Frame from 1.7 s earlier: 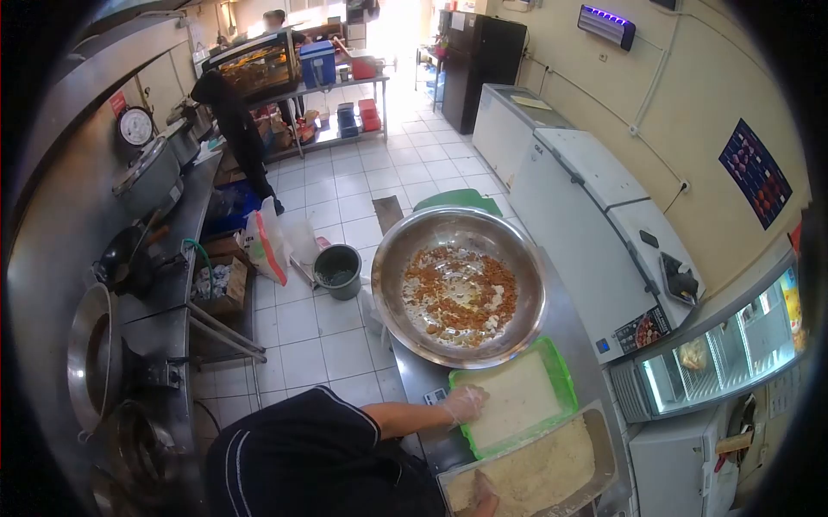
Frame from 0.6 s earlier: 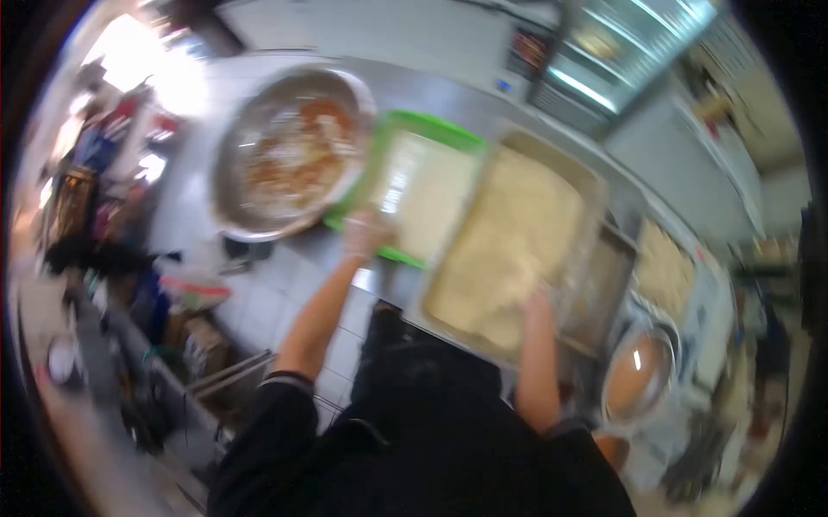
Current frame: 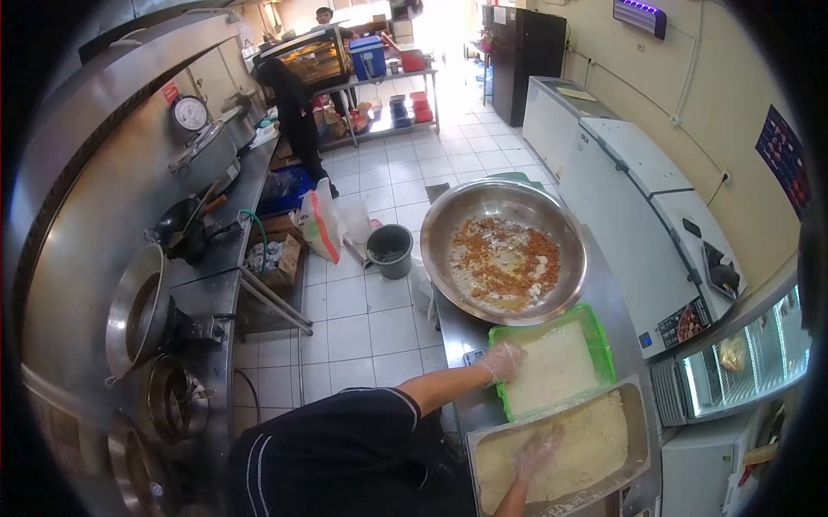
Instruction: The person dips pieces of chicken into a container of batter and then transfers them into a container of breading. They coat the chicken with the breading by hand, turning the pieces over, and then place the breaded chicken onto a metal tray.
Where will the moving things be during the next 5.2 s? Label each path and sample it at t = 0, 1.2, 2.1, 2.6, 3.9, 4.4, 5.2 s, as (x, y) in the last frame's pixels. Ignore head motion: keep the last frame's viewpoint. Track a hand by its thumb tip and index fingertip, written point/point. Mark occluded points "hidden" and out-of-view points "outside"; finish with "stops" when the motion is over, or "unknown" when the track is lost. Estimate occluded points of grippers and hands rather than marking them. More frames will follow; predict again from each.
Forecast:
breaded chicken piece: hidden (522, 463) hidden hidden (545, 484) hidden hidden
right hand: (540, 432)/(556, 427) (548, 462)/(535, 446) (593, 459)/(602, 457) (514, 473)/(523, 489) (545, 480)/(539, 475) (571, 438)/(593, 434) (574, 441)/(593, 439)

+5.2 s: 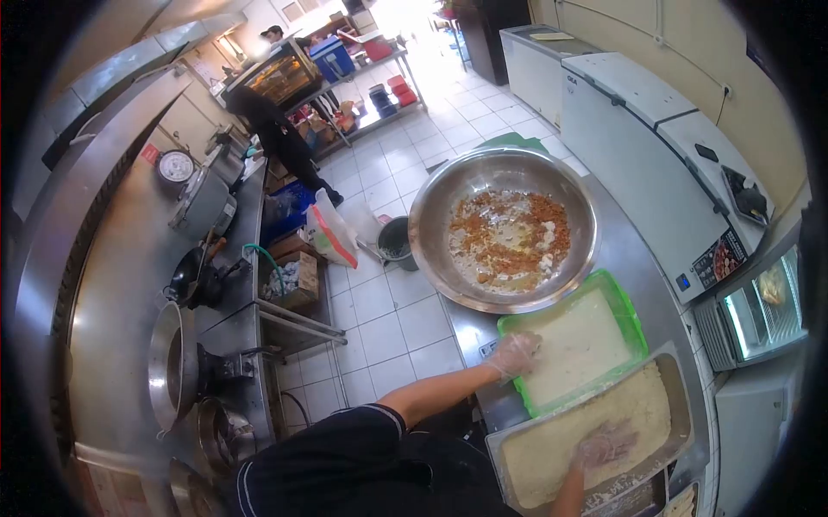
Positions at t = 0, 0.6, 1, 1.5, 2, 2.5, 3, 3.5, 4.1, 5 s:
right hand: (610, 424)/(630, 420) (598, 425)/(621, 423) (594, 426)/(618, 424) (589, 430)/(615, 426) (602, 418)/(625, 416) (610, 410)/(633, 408) (600, 421)/(620, 419) (583, 418)/(603, 415) (575, 432)/(597, 431) (570, 444)/(592, 451)

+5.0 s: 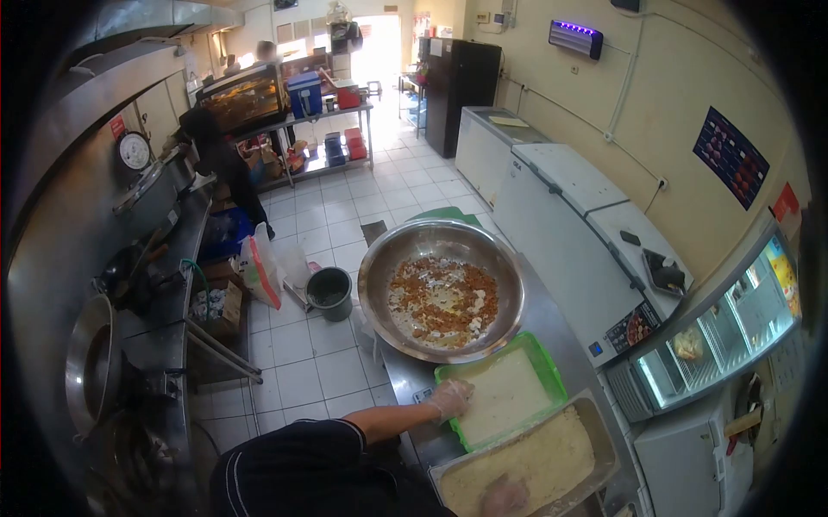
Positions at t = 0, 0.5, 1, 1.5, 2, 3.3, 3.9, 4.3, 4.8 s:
breaded chicken piece: hidden hidden (519, 475) (551, 478) outside hidden hidden hidden hidden
left hand: (468, 400)/(467, 394) (467, 404)/(465, 397) (473, 402)/(466, 396) (471, 411)/(467, 397) (470, 401)/(465, 392) (466, 406)/(470, 395) (458, 412)/(460, 401) (479, 406)/(475, 398) (486, 392)/(489, 385)
right hand: (504, 477)/(525, 481) (496, 481)/(518, 478) (513, 477)/(526, 477) (547, 483)/(558, 483) outside (541, 500)/(554, 494) (531, 504)/(546, 501) (536, 511)/(549, 504) (532, 516)/(544, 512)

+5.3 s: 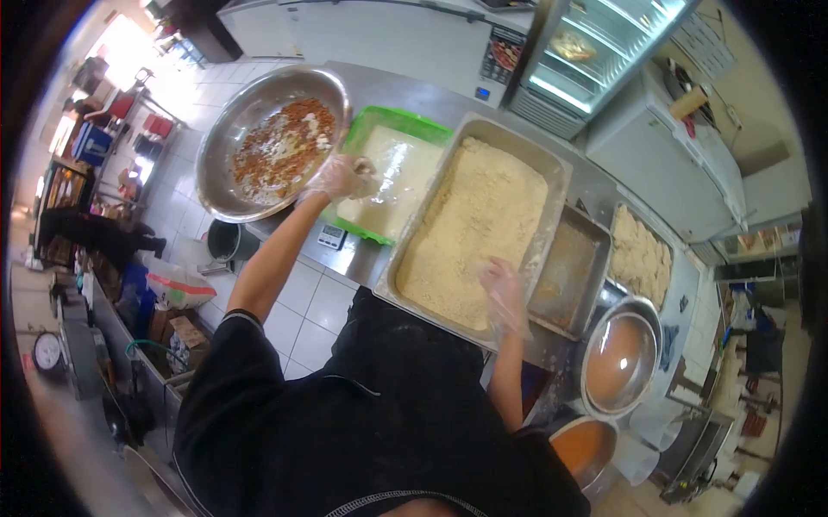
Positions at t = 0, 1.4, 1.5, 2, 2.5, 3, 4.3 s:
battered chicken piece: (364, 178) (368, 167) (371, 166) (434, 176) (486, 223) stops
left hand: (370, 181)/(368, 173) (386, 172)/(371, 166) (389, 170)/(374, 163) (445, 180)/(444, 173) (475, 162)/(480, 160) (363, 198)/(359, 190) (362, 203)/(359, 199)
right hand: (477, 274)/(486, 262) (475, 229)/(468, 234) (473, 234)/(469, 240) (491, 266)/(488, 265) (461, 279)/(467, 272) (445, 188)/(452, 174) (424, 253)/(420, 262)

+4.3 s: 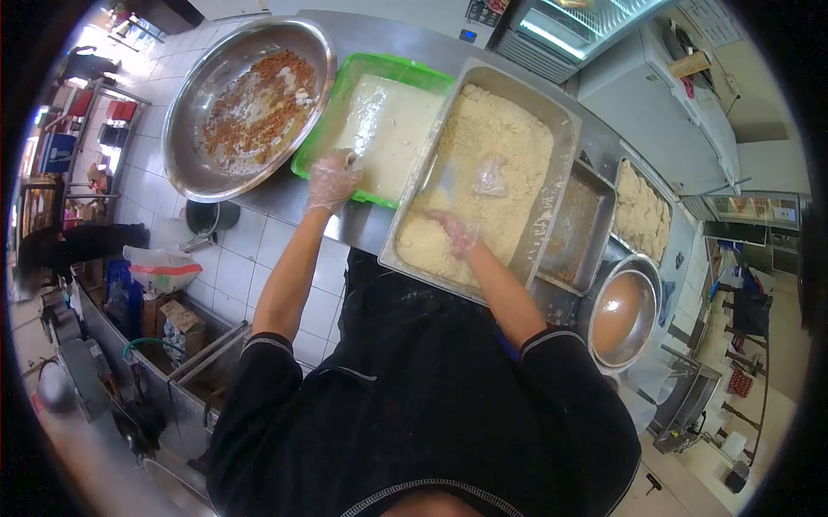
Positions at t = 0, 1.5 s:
right hand: (426, 211)/(421, 219) (460, 244)/(477, 261)

